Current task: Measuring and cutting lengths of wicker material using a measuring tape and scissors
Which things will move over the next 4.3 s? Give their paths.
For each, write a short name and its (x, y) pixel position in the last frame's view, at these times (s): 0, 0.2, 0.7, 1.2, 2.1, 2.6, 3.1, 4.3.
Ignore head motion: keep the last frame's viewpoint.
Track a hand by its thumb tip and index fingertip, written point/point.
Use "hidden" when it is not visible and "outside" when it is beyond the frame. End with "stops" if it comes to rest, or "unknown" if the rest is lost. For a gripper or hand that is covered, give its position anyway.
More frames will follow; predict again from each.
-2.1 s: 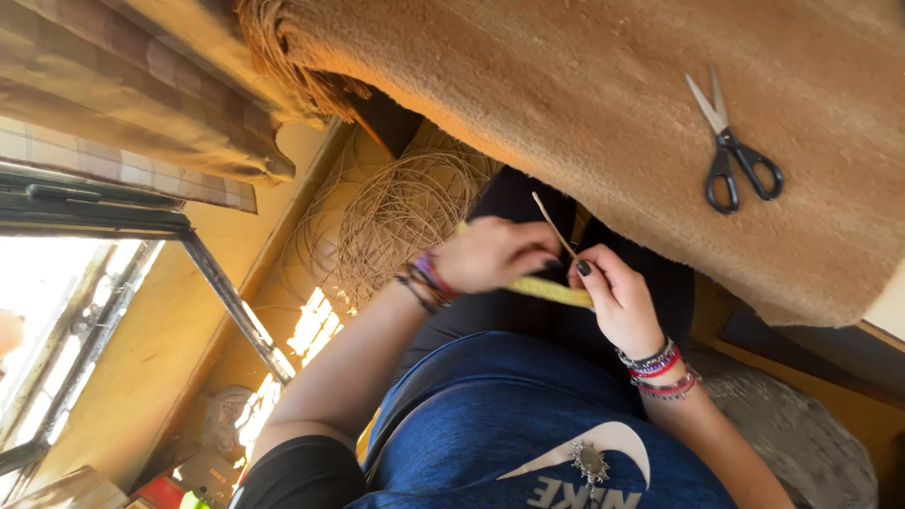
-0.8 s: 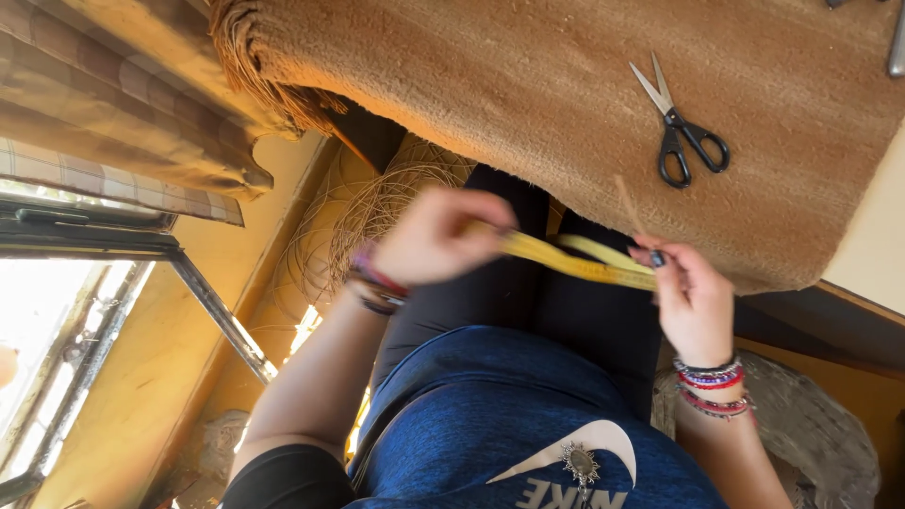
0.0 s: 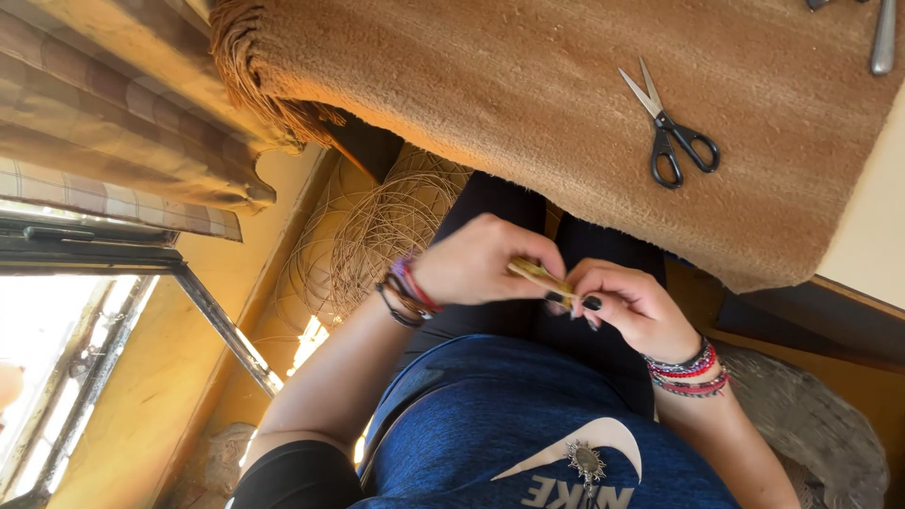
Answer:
yellow measuring tape: (542, 279) (530, 259) (535, 247) (551, 247) (532, 243) (572, 275) (575, 285) (532, 259)
long tan wicker strand: (568, 287) (579, 256) (588, 297) (582, 281) (530, 251) (569, 284) (541, 262) (621, 305)
left hand: (553, 297)/(566, 283) (486, 247)/(493, 240) (532, 262)/(530, 236) (550, 257)/(550, 245) (383, 176)/(382, 149) (555, 272)/(550, 274) (463, 238)/(466, 214) (621, 313)/(612, 308)
right hand: (584, 296)/(576, 315) (614, 280)/(604, 302) (592, 285)/(582, 295) (591, 283)/(583, 295) (665, 323)/(653, 333) (611, 300)/(593, 302) (677, 327)/(659, 328) (630, 319)/(621, 315)

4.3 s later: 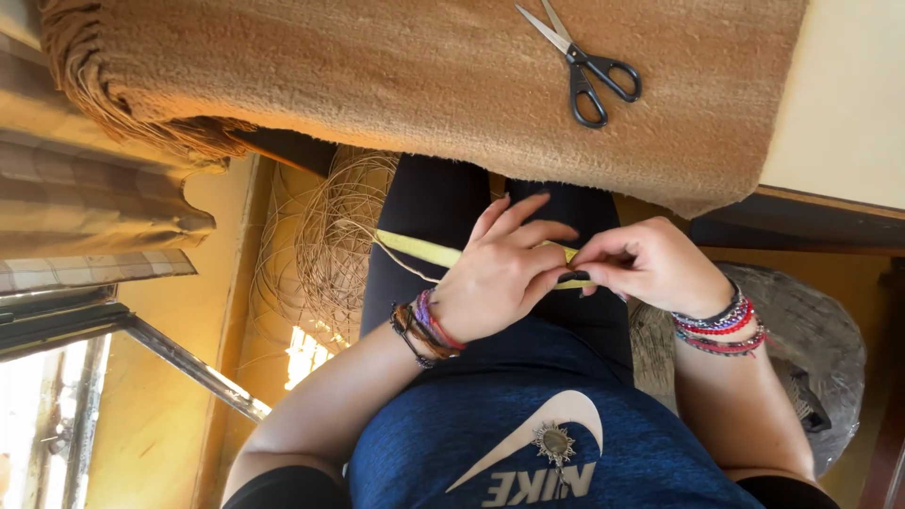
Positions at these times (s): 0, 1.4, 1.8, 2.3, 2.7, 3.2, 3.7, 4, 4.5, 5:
yellow measuring tape: (438, 254) (471, 270) (406, 221) stops
long tan wicker strand: (568, 263) (505, 260) (543, 258) (541, 222) (527, 221) (515, 219) (525, 259) (550, 263) (556, 251) (530, 210)
left hand: (568, 273)/(560, 268) (410, 265)/(409, 268) (535, 261)/(530, 261) (526, 221)/(538, 221) (535, 238)/(515, 184) (492, 187)/(492, 192) (418, 191)/(373, 133) (515, 262)/(510, 265) (507, 260)/(511, 197) (402, 227)/(390, 227)
right hand: (582, 274)/(572, 273) (583, 259)/(573, 254) (554, 261)/(545, 258) (557, 223)/(542, 230) (545, 220)/(522, 228) (542, 243)/(524, 251) (617, 261)/(606, 275) (596, 263)/(581, 275) (613, 258)/(601, 260) (665, 227)/(654, 236)

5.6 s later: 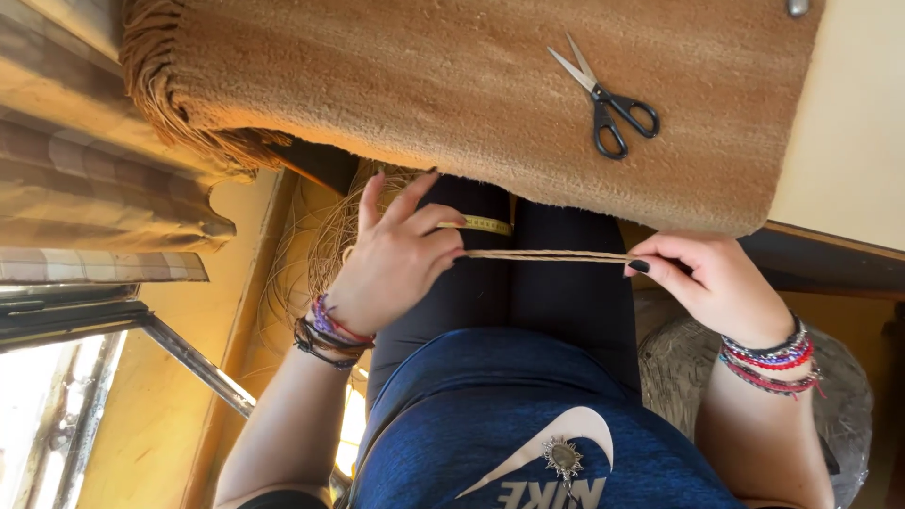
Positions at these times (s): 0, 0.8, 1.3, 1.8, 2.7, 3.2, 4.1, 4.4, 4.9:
long tan wicker strand: (544, 256) (567, 225) (521, 202) (550, 227) (556, 258) (540, 232) (542, 236) (509, 226) (456, 188)
left hand: (463, 248)/(461, 242) (566, 238)/(574, 254) (503, 177)/(519, 201) (431, 183)/(421, 207) (527, 276)/(533, 239) (464, 242)/(459, 211) (512, 246)/(510, 243) (476, 232)/(481, 225) (414, 224)/(423, 204)
right hand: (641, 261)/(629, 266) (585, 218)/(573, 212) (554, 231)/(519, 216) (652, 265)/(645, 277) (605, 268)/(593, 259) (622, 255)/(613, 260) (565, 228)/(550, 227) (548, 228)/(529, 223) (509, 208)/(498, 209)

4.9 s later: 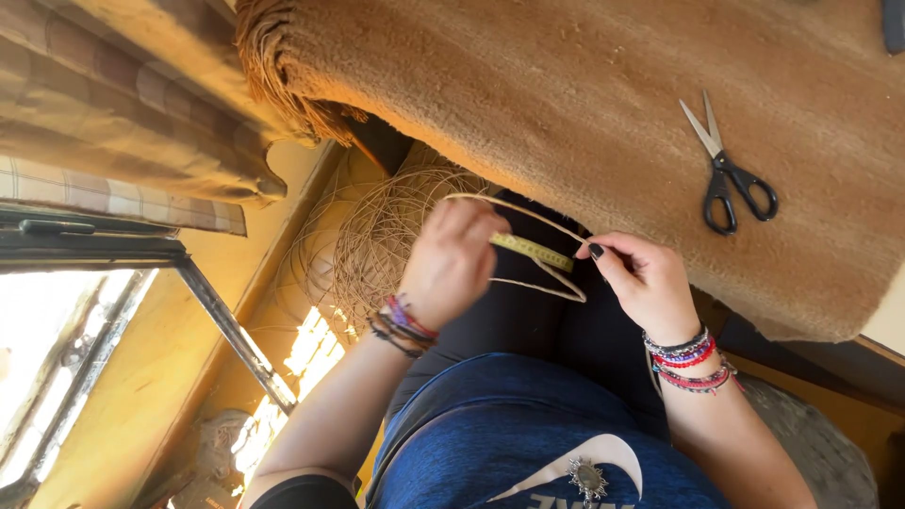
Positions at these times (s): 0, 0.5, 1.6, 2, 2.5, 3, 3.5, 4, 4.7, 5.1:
yellow measuring tape: (532, 250) (541, 249) (617, 360) (651, 387) (642, 367) (632, 337) (621, 335) (646, 347) (666, 334) (627, 295)
long tan wicker strand: (544, 221) (555, 221) (576, 282) (558, 274) (604, 278) (617, 263) (620, 271) (630, 274) (608, 278) (615, 287)
left hand: (490, 245)/(506, 228) (534, 241)/(524, 223) (566, 342)/(581, 344) (626, 366)/(614, 356) (592, 343)/(587, 331) (570, 319)/(571, 310) (543, 317)/(559, 305) (630, 337)/(635, 324) (643, 305)/(639, 317) (528, 225)/(533, 232)
right hand: (593, 254)/(582, 252) (604, 258)/(592, 252) (636, 320)/(622, 330) (642, 328)/(624, 334) (664, 330)/(644, 325) (678, 322)/(663, 322) (669, 320)/(656, 328) (679, 325)/(663, 320) (664, 320)/(651, 298) (708, 355)/(693, 344)

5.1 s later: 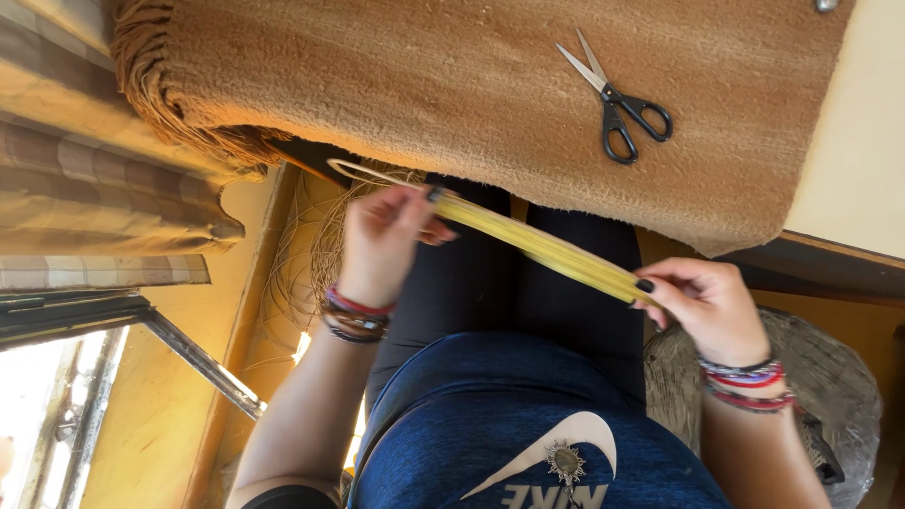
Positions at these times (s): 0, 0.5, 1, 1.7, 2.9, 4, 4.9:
black-handled scissors: (611, 95) (611, 95) (611, 95) (611, 95) (611, 95) (611, 95) (618, 124)
yellow measuring tape: (537, 245) (531, 271) (536, 271) (558, 309) (548, 294) (430, 249) (430, 249)
long tan wicker strand: (537, 240) (533, 265) (537, 268) (563, 287) (553, 287) (529, 276) (573, 160)
left hand: (434, 199)/(442, 206) (460, 235)/(472, 207) (465, 255)/(459, 259) (553, 301)/(550, 300) (528, 283)/(521, 286) (518, 279)/(512, 284) (504, 167)/(511, 164)
right hand: (644, 285)/(632, 279) (598, 289)/(588, 285) (624, 284)/(610, 279) (580, 302)/(568, 294) (592, 295)/(575, 285) (529, 287)/(535, 273) (626, 176)/(644, 147)

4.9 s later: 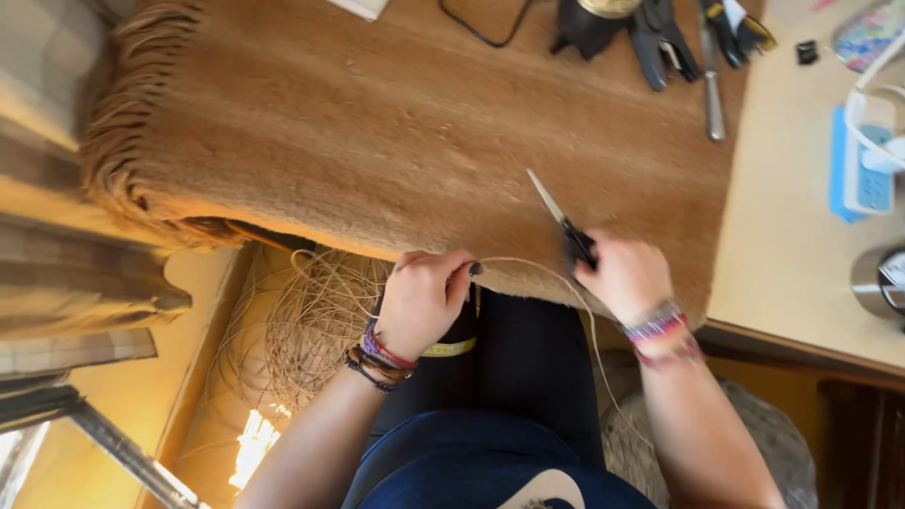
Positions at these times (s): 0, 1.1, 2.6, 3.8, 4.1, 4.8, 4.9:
black-handled scissors: (567, 229) (512, 353) (543, 241) stops
long tan wicker strand: (530, 263) (534, 320) (517, 343) (548, 380) (529, 342) (539, 336) (546, 348)
left hand: (468, 268)/(474, 264) (491, 345)/(491, 355) (518, 332)/(518, 319) (546, 388)/(535, 390) (424, 337)/(414, 347) (434, 344)/(430, 347) (459, 366)/(458, 344)
right hand: (577, 270)/(590, 244) (507, 395)/(498, 364) (520, 351)/(495, 372) (568, 383)/(557, 382) (641, 359)/(631, 359) (654, 357)/(642, 357) (636, 363)/(626, 356)

